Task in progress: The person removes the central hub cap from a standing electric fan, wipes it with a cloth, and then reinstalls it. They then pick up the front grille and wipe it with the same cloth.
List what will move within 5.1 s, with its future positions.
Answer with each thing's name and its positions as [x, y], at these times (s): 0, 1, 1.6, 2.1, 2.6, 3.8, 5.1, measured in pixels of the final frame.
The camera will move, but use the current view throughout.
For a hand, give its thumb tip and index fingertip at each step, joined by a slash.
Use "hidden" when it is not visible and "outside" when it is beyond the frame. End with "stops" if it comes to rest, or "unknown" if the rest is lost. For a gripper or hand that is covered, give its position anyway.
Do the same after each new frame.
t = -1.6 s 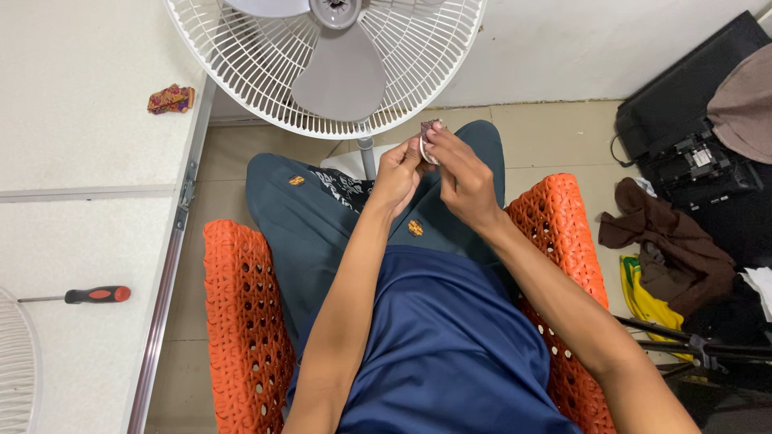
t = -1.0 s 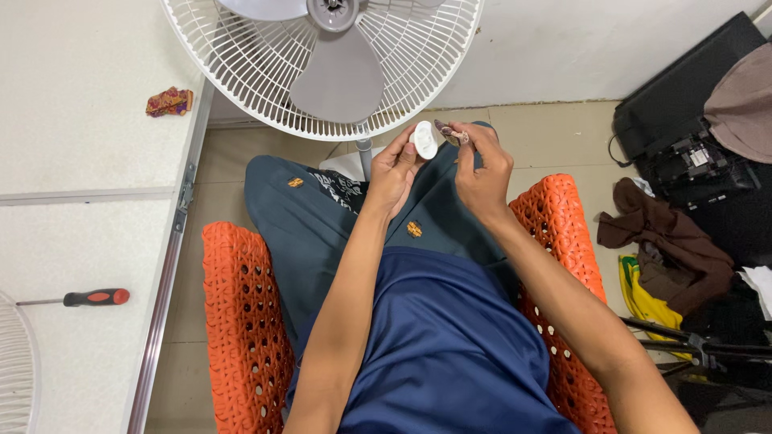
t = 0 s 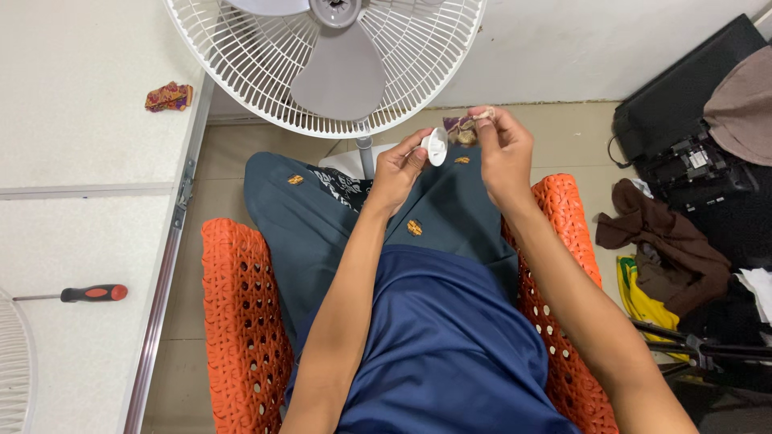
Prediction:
white plastic fan hub cap: [435, 146] [428, 148] [425, 137] [422, 136] [414, 140] [421, 139] [422, 146]
small purple and beige patterned cloth: [462, 127] [435, 150] [436, 140] [431, 146] [445, 141] [437, 146] [425, 141]
left hand: [426, 150]/[432, 131] [416, 138]/[433, 151] [413, 140]/[429, 132] [409, 138]/[420, 125] [395, 135]/[416, 131] [416, 146]/[418, 127] [431, 159]/[435, 148]
right hand: [481, 121]/[469, 114] [443, 161]/[430, 151] [447, 151]/[437, 131] [438, 160]/[423, 149] [457, 154]/[444, 142] [444, 159]/[435, 139] [441, 163]/[425, 149]

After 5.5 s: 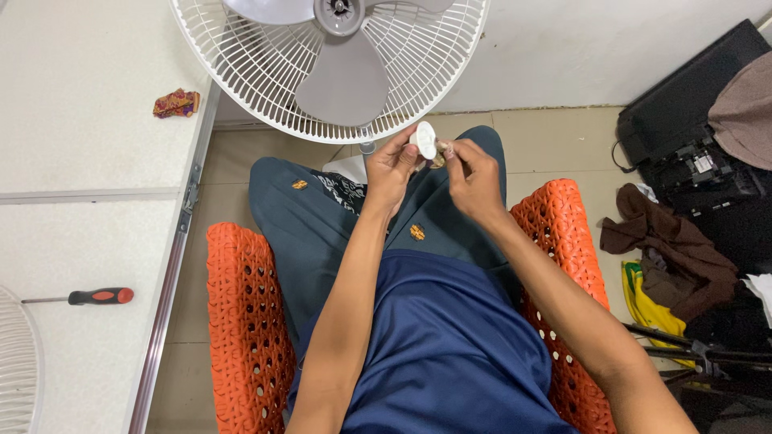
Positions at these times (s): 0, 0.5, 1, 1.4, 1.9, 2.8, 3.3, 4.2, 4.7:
white plastic fan hub cap: [423, 140] [431, 153] [420, 138] [398, 145] [303, 162] [98, 286] [93, 281] [198, 174] [310, 90]
small purple and beige patterned cloth: [440, 154] [437, 136] [413, 150] [435, 145] [297, 157] [131, 255] [122, 264] [148, 260] [148, 260]
left hand: [415, 146]/[419, 127] [431, 155]/[433, 137] [408, 147]/[415, 130] [380, 146]/[395, 133] [289, 167]/[299, 148] [76, 296]/[92, 282] [72, 288]/[87, 274] [208, 183]/[179, 166] [313, 105]/[298, 69]
right hand: [449, 150]/[439, 140] [453, 155]/[438, 137] [427, 177]/[416, 169] [450, 152]/[433, 137] [317, 162]/[291, 154] [127, 243]/[127, 240] [125, 268]/[115, 260] [197, 184]/[194, 165] [310, 101]/[332, 90]

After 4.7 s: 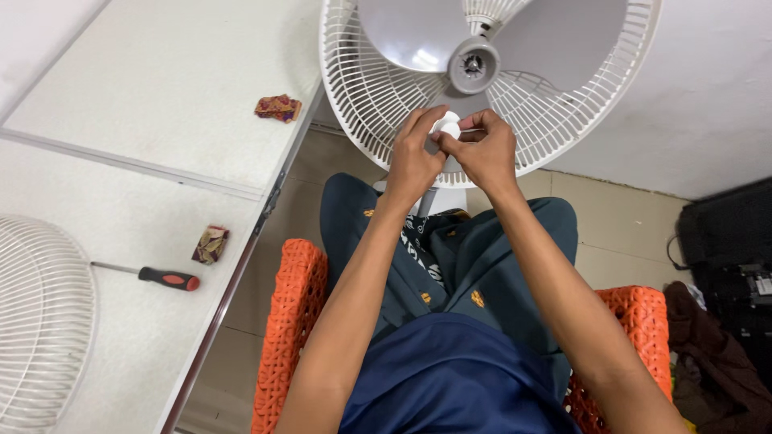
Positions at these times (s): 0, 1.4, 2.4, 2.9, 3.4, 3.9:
white plastic fan hub cap: [445, 125] [488, 63] stops
left hand: [444, 142]/[446, 105] [463, 104]/[477, 64] [472, 97]/[479, 61] [468, 101]/[481, 62] [470, 100]/[483, 59] [469, 99]/[476, 64]
right hand: [440, 136]/[464, 129] [488, 85]/[494, 57] [493, 71]/[499, 60] stops

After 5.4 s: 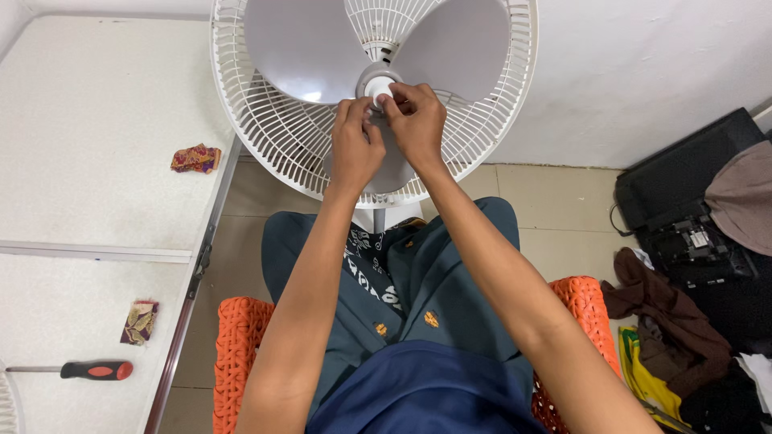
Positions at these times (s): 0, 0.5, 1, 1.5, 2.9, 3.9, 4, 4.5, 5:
left hand: [369, 125]/[371, 96] [370, 128]/[375, 89] [369, 132]/[372, 95] [366, 129]/[370, 95] [351, 127]/[356, 92] [327, 134]/[337, 94] [327, 133]/[339, 96] [324, 132]/[341, 97] [323, 121]/[344, 91]
right hand: [382, 98]/[390, 88] [384, 103]/[393, 97] [384, 101]/[393, 92] [396, 101]/[395, 90] [379, 105]/[394, 95] [366, 107]/[387, 90] [365, 101]/[389, 93] [362, 104]/[383, 90] [369, 102]/[376, 95]

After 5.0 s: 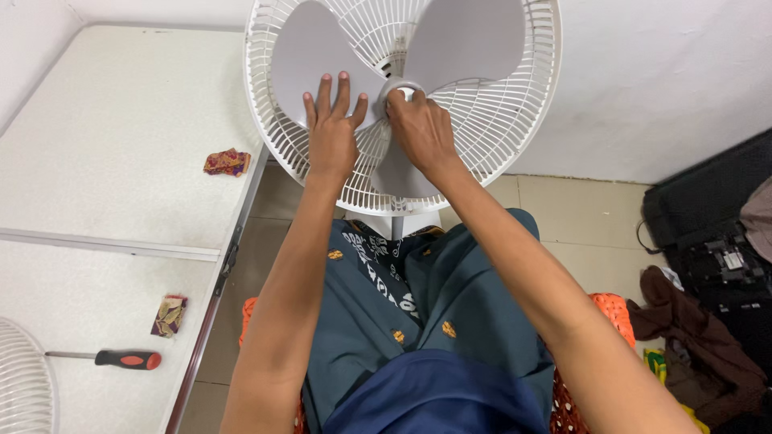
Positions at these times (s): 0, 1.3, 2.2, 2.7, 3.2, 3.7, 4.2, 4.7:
left hand: [345, 126]/[367, 97] [377, 151]/[370, 104] [357, 159]/[374, 129] [336, 140]/[366, 115] [334, 133]/[355, 103] [341, 130]/[326, 128] [336, 120]/[339, 115] [330, 113]/[335, 106]
right hand: [391, 108]/[398, 102] [391, 100]/[413, 95] [388, 102]/[411, 122] [389, 106]/[414, 120] [389, 100]/[418, 121] stops

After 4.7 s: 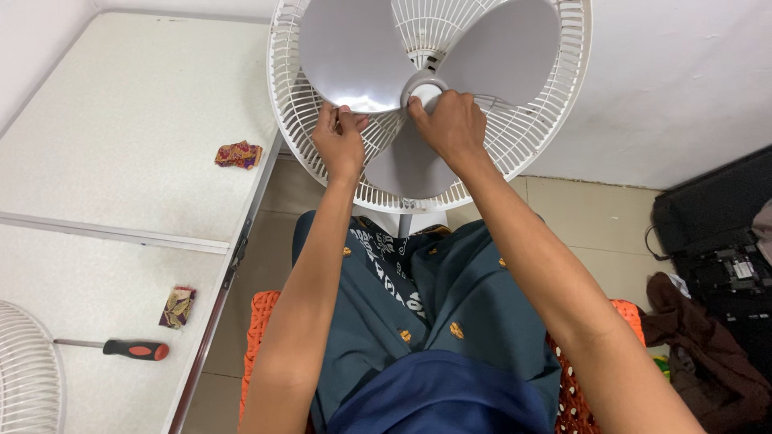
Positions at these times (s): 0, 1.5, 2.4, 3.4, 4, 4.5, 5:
left hand: [347, 106]/[352, 100] [402, 148]/[399, 111] [362, 155]/[388, 130] [384, 122]/[374, 108] [410, 130]/[374, 85] [413, 130]/[379, 79] [396, 120]/[377, 81]
right hand: [410, 103]/[439, 116] [416, 100]/[440, 118] [409, 109]/[436, 116] [421, 101]/[444, 112] [422, 103]/[451, 116] [424, 107]/[454, 115] [410, 121]/[437, 130]

